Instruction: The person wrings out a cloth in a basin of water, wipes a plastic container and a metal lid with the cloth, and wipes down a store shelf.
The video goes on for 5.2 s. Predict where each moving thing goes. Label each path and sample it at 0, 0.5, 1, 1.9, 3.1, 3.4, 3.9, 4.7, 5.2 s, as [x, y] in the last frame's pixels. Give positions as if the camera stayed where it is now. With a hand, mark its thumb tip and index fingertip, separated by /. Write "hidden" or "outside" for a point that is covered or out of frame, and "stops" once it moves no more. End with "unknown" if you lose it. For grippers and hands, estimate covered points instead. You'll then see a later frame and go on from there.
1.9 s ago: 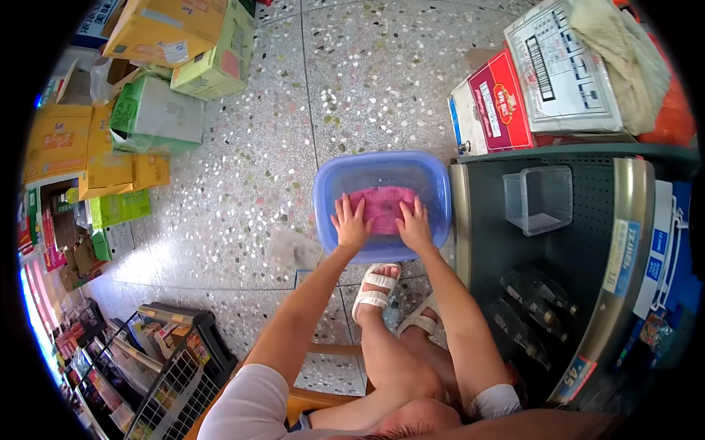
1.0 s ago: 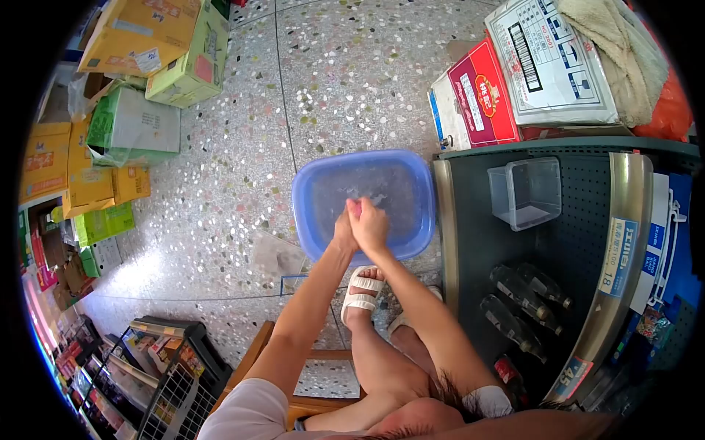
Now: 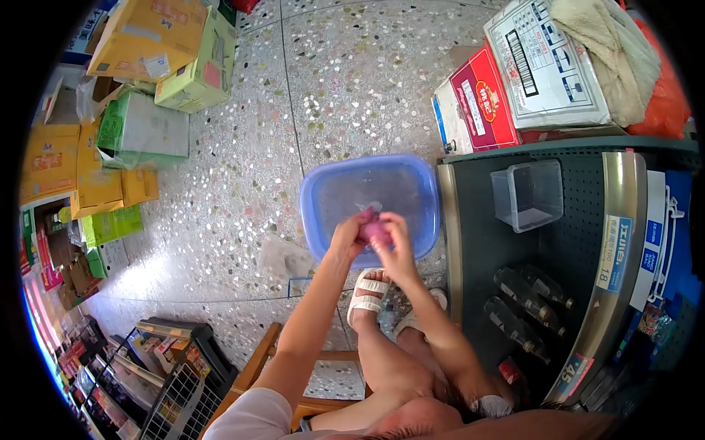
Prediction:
pink cloth: [374, 230] [380, 225] [378, 207] [378, 198] outside outside outside outside outside
left hand: [366, 211]/[374, 209] [371, 209]/[383, 209] [396, 224]/[390, 223] [385, 230]/[372, 230] outside outside outside outside outside
right hand: [374, 237]/[376, 231] [381, 201]/[376, 199] [364, 192]/[363, 200] [379, 192]/[377, 204] outside outside outside outside outside

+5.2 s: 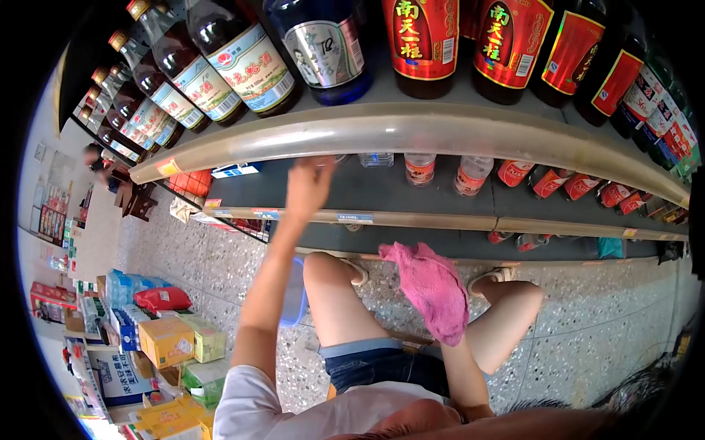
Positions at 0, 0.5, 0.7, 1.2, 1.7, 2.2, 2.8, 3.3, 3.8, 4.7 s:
pink cloth: [432, 288] [439, 305] [440, 307] [439, 286] [450, 284] [452, 277] [453, 284] [454, 282] [454, 276] [445, 283]
clear plastic jar: hidden hidden hidden [395, 256] [408, 273] [407, 276] [411, 277] [417, 296] [388, 278] [393, 263]
left hand: [332, 166]/[327, 162] [301, 131]/[301, 122] [292, 140]/[292, 132] [384, 264]/[389, 267] [420, 289]/[422, 290] [420, 293]/[420, 295] [420, 296]/[417, 299] [412, 307]/[412, 309] [345, 254]/[359, 259] [378, 276]/[385, 269]
right hand: [428, 276]/[421, 254] [427, 315]/[428, 284] [420, 319]/[421, 287] [437, 297]/[434, 276] [434, 288]/[443, 267] [441, 271]/[443, 255] [448, 281]/[448, 261] [445, 264]/[437, 251] [437, 268]/[437, 249] [435, 287]/[445, 261]

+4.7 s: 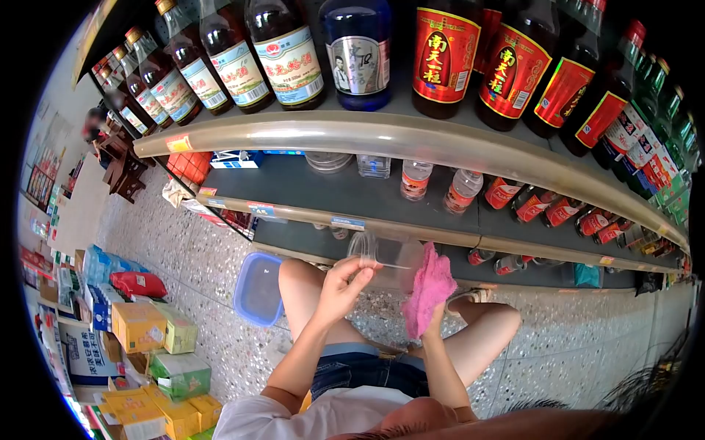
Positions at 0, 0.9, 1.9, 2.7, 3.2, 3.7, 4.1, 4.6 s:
clear plastic jar: [386, 262] [396, 289] [402, 272] [401, 288] [395, 284] [395, 275] [390, 265] [395, 273]
left hand: [371, 273]/[377, 267] [412, 311]/[385, 316] [409, 291]/[411, 287] [398, 311]/[398, 310] [401, 290]/[374, 299] [404, 278]/[387, 301] [400, 265]/[391, 294] [406, 282]/[390, 309]
right hand: [420, 290]/[430, 269] [419, 286]/[416, 270] [411, 290]/[422, 276] [424, 271]/[417, 260] [420, 272]/[414, 261] [417, 294]/[418, 281] [403, 303]/[409, 291] [414, 291]/[416, 282]

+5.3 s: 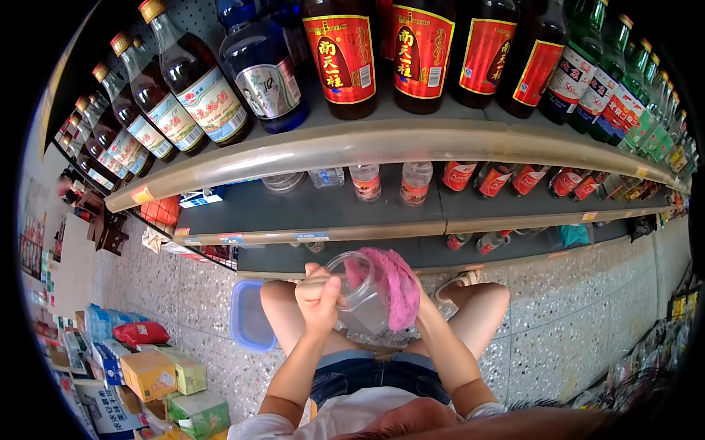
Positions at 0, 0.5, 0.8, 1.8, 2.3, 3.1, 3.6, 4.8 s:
pink cloth: [397, 286] [409, 271] [394, 279] [404, 286] [395, 281] [401, 281] [393, 276] [407, 305]
clear plastic jar: [359, 290] [337, 248] [348, 254] [358, 273] [346, 276] [345, 276] [360, 293] [384, 315]
left hand: [336, 276]/[342, 303] [291, 252]/[318, 268] [329, 267]/[349, 267] [327, 289]/[356, 300] [303, 263]/[316, 295] [307, 258]/[326, 263] [331, 264]/[331, 294] [380, 343]/[356, 334]
right hand: [385, 266]/[371, 258] [385, 272]/[391, 245] [374, 271]/[378, 248] [380, 284]/[378, 263] [379, 277]/[378, 250] [386, 295]/[381, 272] [377, 289]/[370, 269] [388, 296]/[380, 297]

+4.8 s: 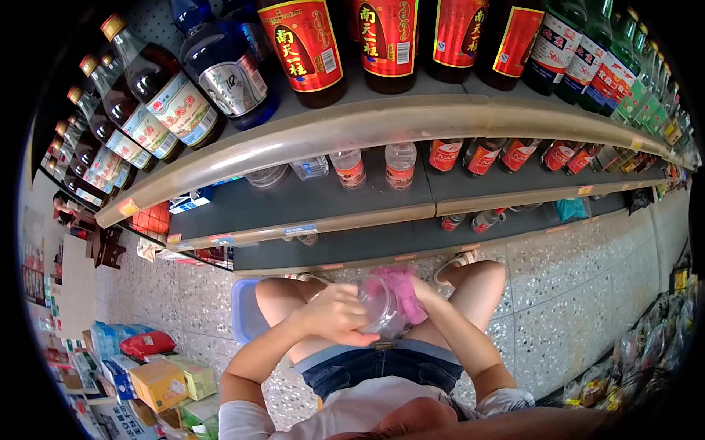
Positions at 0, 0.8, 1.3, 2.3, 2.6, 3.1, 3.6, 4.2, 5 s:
pink cloth: [401, 293] [405, 282] [416, 281] [405, 273] [405, 282] [378, 292] [375, 288] [386, 282] [369, 278]
clear plastic jar: [377, 305] [367, 281] [364, 277] [357, 282] [360, 297] [319, 271] [327, 278] [168, 225] [172, 226]
left hand: [373, 335]/[348, 327] [377, 305]/[368, 274] [332, 280]/[335, 248] [360, 318]/[323, 257] [357, 331]/[351, 280] [333, 303]/[295, 257] [347, 308]/[309, 264] [182, 224]/[165, 234] [183, 217]/[161, 240]
right hand: [381, 285]/[373, 286] [395, 278]/[392, 266] [399, 275]/[403, 262] [375, 278]/[373, 240] [377, 282]/[371, 265] [371, 280]/[346, 246] [338, 308]/[356, 252] [385, 254]/[371, 260] [358, 260]/[354, 257]

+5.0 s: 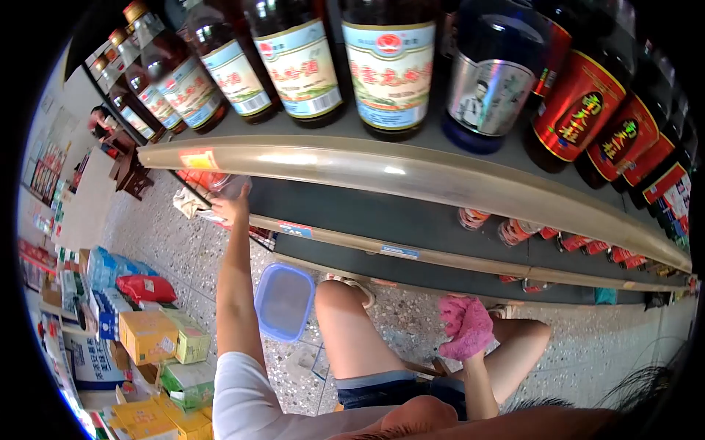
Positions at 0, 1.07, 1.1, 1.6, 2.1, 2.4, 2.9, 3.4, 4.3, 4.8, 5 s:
pink cloth: [465, 327] [492, 340] [491, 341] [502, 332] [489, 349] [496, 337] [524, 351] [502, 329] [493, 340] [477, 323] [477, 318]
round slotted metal lid: hidden [378, 185] [378, 184] [447, 290] [482, 314] [487, 319] [486, 329] [490, 313] [466, 293] [485, 296] [480, 298]
left hand: [247, 185]/[210, 200] [357, 159]/[355, 158] [358, 159]/[355, 158] [411, 302]/[409, 280] [455, 324]/[455, 307] [467, 330]/[460, 307] [459, 326]/[461, 306] [466, 316]/[464, 296] [431, 293]/[434, 279] [461, 310]/[454, 289] [457, 314]/[449, 293]
right hand: [462, 307]/[454, 301] [486, 326]/[482, 316] [486, 326]/[482, 316] [489, 331]/[491, 309] [468, 359]/[484, 326] [470, 340]/[486, 318] [503, 334]/[535, 308] [478, 328]/[491, 302] [486, 329]/[490, 315] [451, 349]/[460, 324] [450, 332]/[464, 306]

